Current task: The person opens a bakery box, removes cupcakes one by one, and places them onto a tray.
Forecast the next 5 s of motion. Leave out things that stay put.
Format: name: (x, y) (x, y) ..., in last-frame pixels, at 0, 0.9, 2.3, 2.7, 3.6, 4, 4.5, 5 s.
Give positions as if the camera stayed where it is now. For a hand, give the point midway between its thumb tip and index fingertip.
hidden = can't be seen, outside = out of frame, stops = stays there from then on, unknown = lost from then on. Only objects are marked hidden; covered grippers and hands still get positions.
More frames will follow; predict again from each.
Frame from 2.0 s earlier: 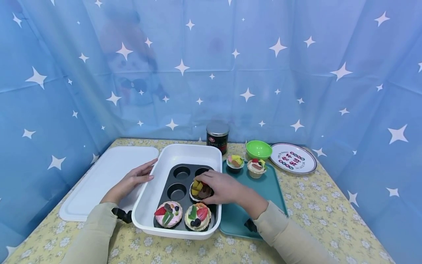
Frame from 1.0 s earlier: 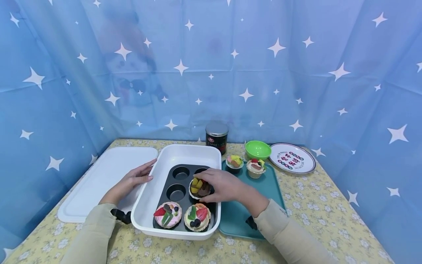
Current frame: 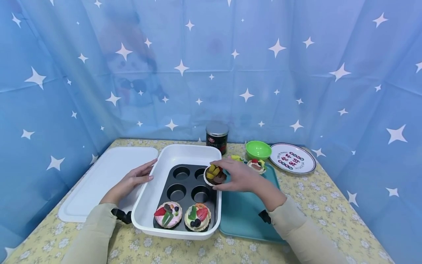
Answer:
chocolate cupcake with yellow fruit: (215, 175) (236, 176) (235, 179) stops
right hand: (217, 176) (238, 176) (239, 179) (240, 178) (222, 186) (205, 207) (202, 214) (200, 218)

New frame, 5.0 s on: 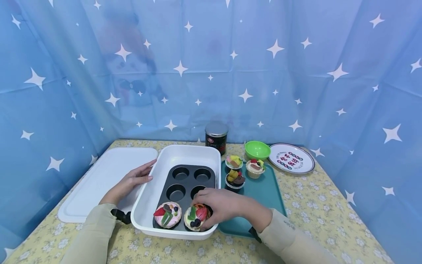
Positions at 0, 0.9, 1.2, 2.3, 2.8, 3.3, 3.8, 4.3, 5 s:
cream cupcake with berries and leaves: (196, 218) (196, 216) (196, 216) (195, 211) (201, 198) (211, 188) (226, 180) (251, 174) (260, 179)
right hand: (200, 218) (199, 216) (198, 216) (199, 212) (205, 199) (216, 188) (229, 181) (254, 175) (264, 178)

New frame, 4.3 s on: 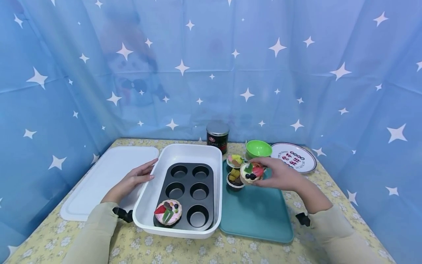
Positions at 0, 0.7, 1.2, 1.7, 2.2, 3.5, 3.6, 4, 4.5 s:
cream cupcake with berries and leaves: (253, 173) (261, 178) (259, 183) stops
right hand: (256, 174) (265, 178) (263, 180) (264, 181) (265, 180) (253, 176) (248, 177) (217, 190) (179, 212)

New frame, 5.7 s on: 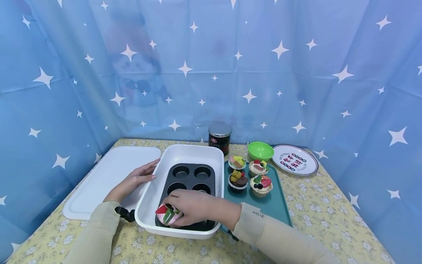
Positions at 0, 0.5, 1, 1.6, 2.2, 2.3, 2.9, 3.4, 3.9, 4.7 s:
pink frosted cupcake with strawberry: (169, 214) (169, 215) (169, 215) (196, 191) (240, 183) (241, 184) (239, 200) (237, 205) stops
right hand: (171, 215) (170, 216) (171, 216) (196, 194) (240, 184) (242, 185) (241, 200) (239, 206) (240, 206) (245, 190)

